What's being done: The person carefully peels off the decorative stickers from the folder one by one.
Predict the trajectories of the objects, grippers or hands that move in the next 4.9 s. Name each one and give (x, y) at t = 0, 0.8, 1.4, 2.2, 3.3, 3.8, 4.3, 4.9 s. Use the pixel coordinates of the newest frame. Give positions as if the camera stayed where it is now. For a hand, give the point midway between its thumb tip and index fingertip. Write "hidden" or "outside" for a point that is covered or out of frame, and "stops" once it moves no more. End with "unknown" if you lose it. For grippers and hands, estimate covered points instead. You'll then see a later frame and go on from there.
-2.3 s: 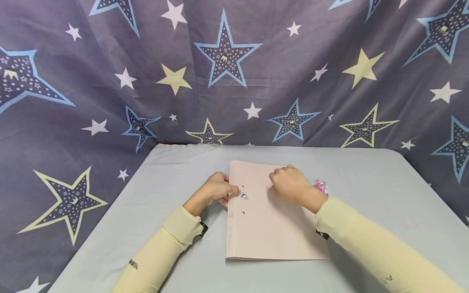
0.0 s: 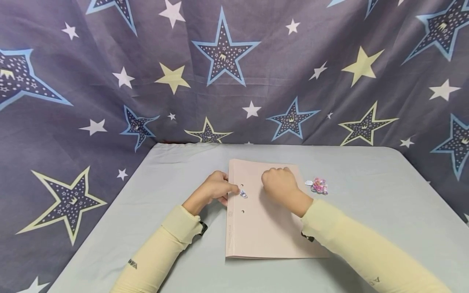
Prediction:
right hand: (263, 182) (239, 194) (241, 192) (248, 186) (279, 178) (295, 175) (302, 180) (303, 181)

